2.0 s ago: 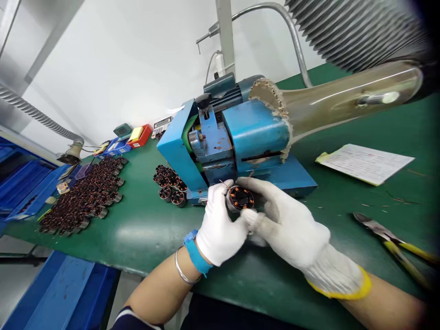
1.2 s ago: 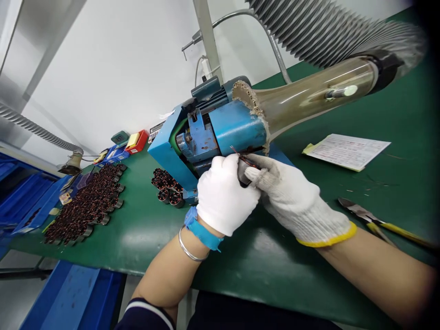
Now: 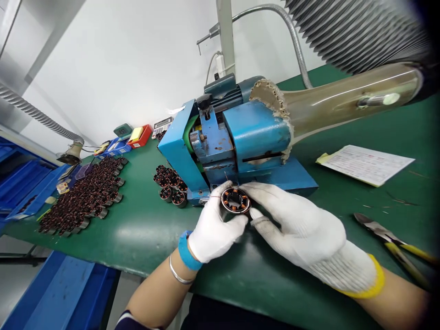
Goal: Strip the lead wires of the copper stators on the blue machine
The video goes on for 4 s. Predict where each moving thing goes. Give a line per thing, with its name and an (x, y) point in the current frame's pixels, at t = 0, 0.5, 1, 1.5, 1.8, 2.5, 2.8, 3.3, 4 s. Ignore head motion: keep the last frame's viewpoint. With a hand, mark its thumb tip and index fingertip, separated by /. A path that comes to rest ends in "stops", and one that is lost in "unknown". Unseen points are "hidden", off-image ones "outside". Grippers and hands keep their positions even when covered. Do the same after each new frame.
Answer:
copper-wound stator: (235, 203) (236, 202) (239, 202) (240, 204) (242, 205) (259, 219) (258, 206) (275, 177) (246, 207)
left hand: (249, 219)/(233, 184) (252, 219)/(238, 190) (257, 218)/(239, 191) (249, 214)/(231, 189) (249, 214)/(231, 193) (258, 225)/(247, 205) (258, 210)/(240, 195) (262, 180)/(246, 169) (254, 215)/(233, 191)

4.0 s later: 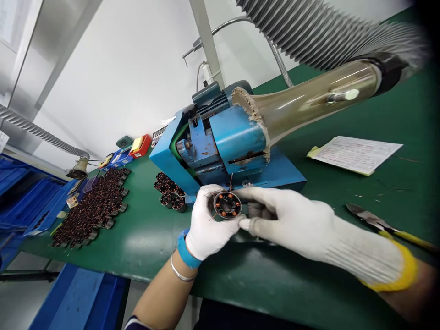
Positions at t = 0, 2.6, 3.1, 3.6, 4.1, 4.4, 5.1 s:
copper-wound stator: (226, 206) (122, 212) stops
copper-wound stator: (167, 200) (167, 200) (168, 217) (226, 219) (244, 191) (248, 175) (257, 170)
left hand: (244, 214)/(223, 192) (165, 221)/(147, 208) (185, 225)/(175, 208) (217, 201)/(218, 207) (260, 202)/(245, 181) (270, 177)/(244, 169) (278, 179)/(249, 171)

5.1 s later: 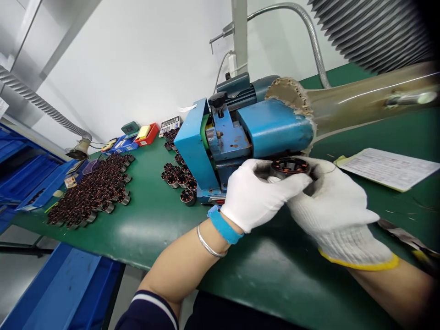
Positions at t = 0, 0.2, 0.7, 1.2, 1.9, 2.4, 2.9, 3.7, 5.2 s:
copper-wound stator: (289, 171) (274, 200) (260, 205) (249, 204) (242, 201) (252, 206) (261, 206) (279, 179) (257, 213)
left hand: (322, 182)/(280, 170) (310, 218)/(271, 179) (280, 222)/(259, 188) (260, 212)/(249, 183) (248, 209)/(245, 184) (268, 214)/(250, 193) (283, 215)/(254, 196) (288, 184)/(267, 170) (269, 230)/(259, 201)
right hand: (276, 181)/(283, 165) (268, 205)/(264, 182) (286, 191)/(266, 190) unknown

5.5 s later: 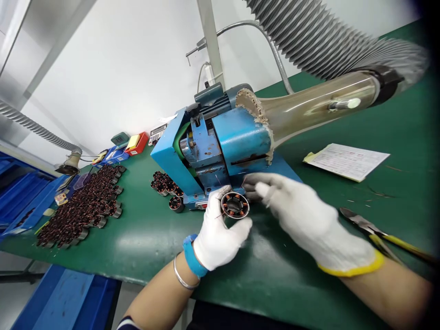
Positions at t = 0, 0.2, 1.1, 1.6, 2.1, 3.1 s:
copper-wound stator: (234, 207) (241, 204) (253, 203) (230, 215) (230, 215) (249, 186)
left hand: (245, 219)/(230, 189) (251, 211)/(240, 186) (258, 211)/(250, 183) (246, 222)/(231, 200) (244, 217)/(224, 202) (258, 192)/(239, 176)
right hand: (251, 182)/(249, 177) (240, 195)/(235, 184) (250, 192)/(242, 181) (250, 202)/(251, 198) (243, 194)/(242, 190) (250, 170)/(246, 168)

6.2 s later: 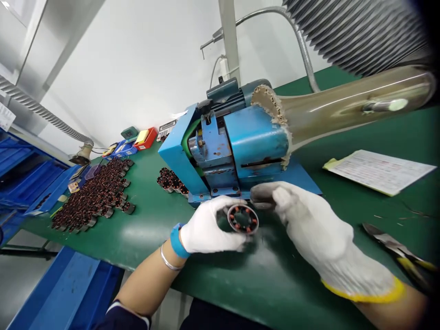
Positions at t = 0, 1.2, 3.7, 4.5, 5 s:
copper-wound stator: (242, 220) (271, 186) (245, 207) (255, 185) (251, 209)
left hand: (250, 238)/(249, 207) (288, 200)/(259, 180) (254, 213)/(234, 195) (269, 194)/(249, 176) (267, 214)/(247, 198)
right hand: (258, 192)/(251, 195) (259, 188)/(267, 173) (261, 184)/(259, 178) (264, 176)/(254, 168) (261, 193)/(252, 192)

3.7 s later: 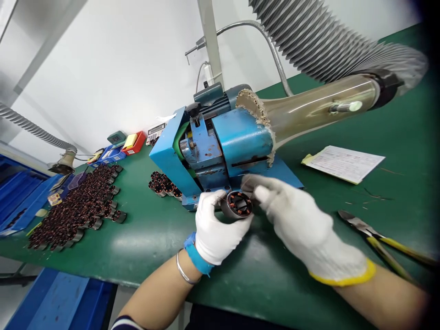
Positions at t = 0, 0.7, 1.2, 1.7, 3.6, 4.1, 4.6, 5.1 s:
copper-wound stator: (238, 205) (245, 184) (244, 207) (237, 206) (226, 209) (225, 207) (239, 209) (242, 186)
left hand: (246, 211)/(226, 194) (259, 191)/(239, 175) (258, 210)/(239, 197) (251, 214)/(229, 190) (242, 212)/(224, 200) (242, 210)/(221, 197) (256, 214)/(235, 197) (249, 193)/(235, 174)
right hand: (251, 182)/(248, 176) (253, 174)/(244, 167) (252, 190)/(243, 191) unknown

